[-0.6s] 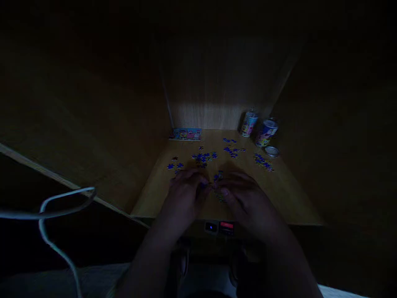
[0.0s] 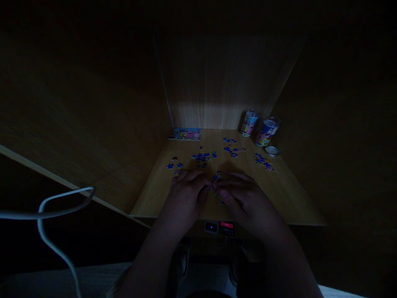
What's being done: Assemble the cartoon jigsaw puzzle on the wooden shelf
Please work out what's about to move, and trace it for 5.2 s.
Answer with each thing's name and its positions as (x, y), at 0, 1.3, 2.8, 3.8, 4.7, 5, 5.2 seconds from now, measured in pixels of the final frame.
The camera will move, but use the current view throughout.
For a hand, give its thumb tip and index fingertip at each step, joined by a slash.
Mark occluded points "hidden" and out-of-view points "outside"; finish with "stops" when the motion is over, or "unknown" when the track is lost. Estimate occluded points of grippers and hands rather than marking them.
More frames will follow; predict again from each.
left hand: (208, 187)/(213, 187) (201, 185)/(209, 182) (198, 182)/(201, 181) (199, 184)/(202, 184) (189, 180)/(192, 172) (201, 176)/(200, 156) (196, 171)/(197, 157)
right hand: (220, 194)/(210, 196) (269, 181)/(260, 169) (245, 180)/(244, 162) (229, 175)/(223, 164) (256, 177)/(251, 174) (249, 175)/(244, 173) (236, 184)/(223, 177)

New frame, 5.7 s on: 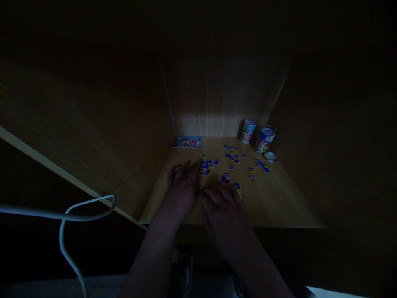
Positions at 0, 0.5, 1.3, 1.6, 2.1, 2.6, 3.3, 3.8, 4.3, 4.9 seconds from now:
blue jigsaw piece: (201, 189) (206, 181) (213, 180) (212, 178) (214, 177) stops
blue patterned jigsaw piece: hidden hidden (208, 183) (208, 183) (208, 183) (211, 198) (215, 197) (217, 196) (223, 196) (227, 198)
left hand: (195, 182)/(200, 164) (188, 183)/(196, 181) (194, 187)/(201, 185) (186, 185)/(191, 178) (194, 185)/(198, 176) (204, 200)/(209, 199) (211, 198)/(213, 200) (212, 199)/(214, 191) (220, 200)/(224, 197) (224, 201)/(228, 201)
right hand: (206, 208)/(198, 193) (205, 205)/(202, 186) (210, 201)/(210, 185) (209, 201)/(212, 181) (208, 202)/(210, 180) (240, 185)/(236, 178) (239, 193)/(228, 187) (238, 193)/(227, 188) stops

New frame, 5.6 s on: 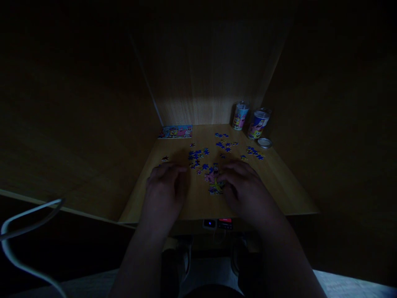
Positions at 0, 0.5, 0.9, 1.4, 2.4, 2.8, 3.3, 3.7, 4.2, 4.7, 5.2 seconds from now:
multicolored jigsaw piece: (199, 172) (199, 177) (199, 183) (198, 187) (202, 190) (204, 192) (203, 191) (204, 189) (206, 183) stops
left hand: (182, 176)/(188, 171) (193, 180)/(199, 179) (197, 185)/(199, 186) (189, 183)/(204, 181) (197, 188)/(204, 188) (202, 193)/(201, 187) (200, 191)/(203, 188) (199, 190)/(201, 193) (203, 182)/(208, 183) (205, 180)/(210, 181) (201, 182)/(207, 184)

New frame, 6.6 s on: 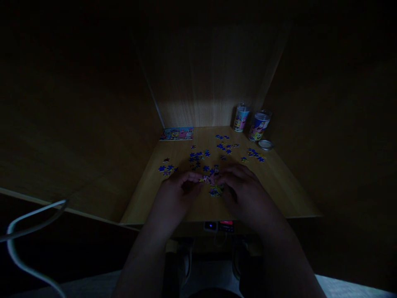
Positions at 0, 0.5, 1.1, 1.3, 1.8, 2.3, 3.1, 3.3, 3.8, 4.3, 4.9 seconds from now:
multicolored jigsaw piece: (204, 178) (207, 188) (204, 184) (194, 178) (200, 181) hidden hidden hidden hidden hidden hidden
pink jigsaw piece: hidden hidden hidden hidden hidden hidden (242, 173) (235, 177) (215, 190) (208, 190) (211, 188)
left hand: (200, 184)/(204, 181) (206, 192)/(205, 191) (204, 189)/(203, 188) (193, 182)/(192, 184) (195, 184)/(196, 186) (204, 189)/(207, 190) (202, 186)/(210, 181) (202, 185)/(210, 181) (210, 196)/(218, 182) (209, 196)/(209, 189) (210, 196)/(214, 184)
right hand: (226, 187)/(214, 185) (227, 187)/(214, 185) (227, 187)/(215, 185) (226, 187)/(214, 185) (234, 180)/(225, 172) (249, 171)/(245, 168) (241, 175)/(244, 176) (238, 179)/(238, 180) (216, 190)/(219, 191) (224, 180)/(220, 180) (222, 188)/(221, 194)

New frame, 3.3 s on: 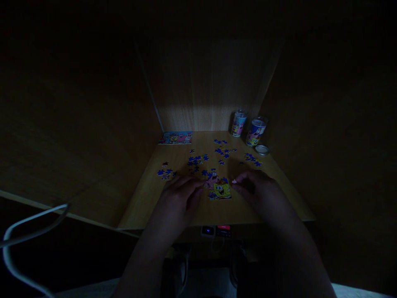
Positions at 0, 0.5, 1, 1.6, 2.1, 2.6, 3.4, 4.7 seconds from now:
pink jigsaw piece: (234, 181) (214, 195) (207, 194) (210, 192) (208, 196) stops
pale yellowish jigsaw piece: hidden hidden hidden hidden hidden hidden (191, 183) (203, 192)
left hand: (201, 190)/(210, 185) (209, 200)/(217, 186) (209, 200)/(208, 193) (209, 200)/(213, 188) (206, 200)/(212, 203) (190, 190)/(199, 187) (188, 185)/(191, 186) (200, 193)/(200, 197)
right hand: (237, 184)/(236, 184) (216, 194)/(218, 195) (223, 184)/(219, 184) (221, 192)/(220, 198) stops

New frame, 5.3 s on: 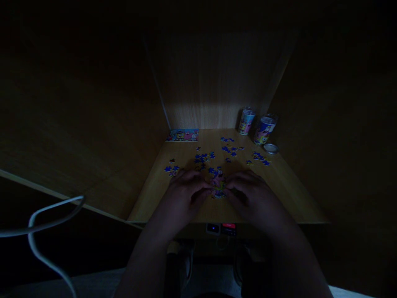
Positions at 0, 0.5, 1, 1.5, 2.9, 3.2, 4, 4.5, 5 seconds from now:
pale yellowish jigsaw piece: (212, 188) (214, 188) (212, 187) (212, 187) (211, 184) (200, 175) (202, 181) (203, 185) (200, 185)
left hand: (209, 191)/(215, 190) (211, 193)/(219, 187) (211, 190)/(212, 188) (211, 189)/(211, 191) (212, 188)/(215, 188) (195, 178)/(196, 179) (207, 201)/(210, 204) (200, 194)/(204, 194) (184, 187)/(188, 185)
right hand: (228, 192)/(226, 195) (227, 191)/(225, 195) (227, 191)/(225, 194) (227, 191)/(225, 195) (228, 190)/(226, 195) (227, 191)/(225, 194) (216, 196)/(202, 191) (217, 193)/(207, 189) (225, 189)/(214, 184)

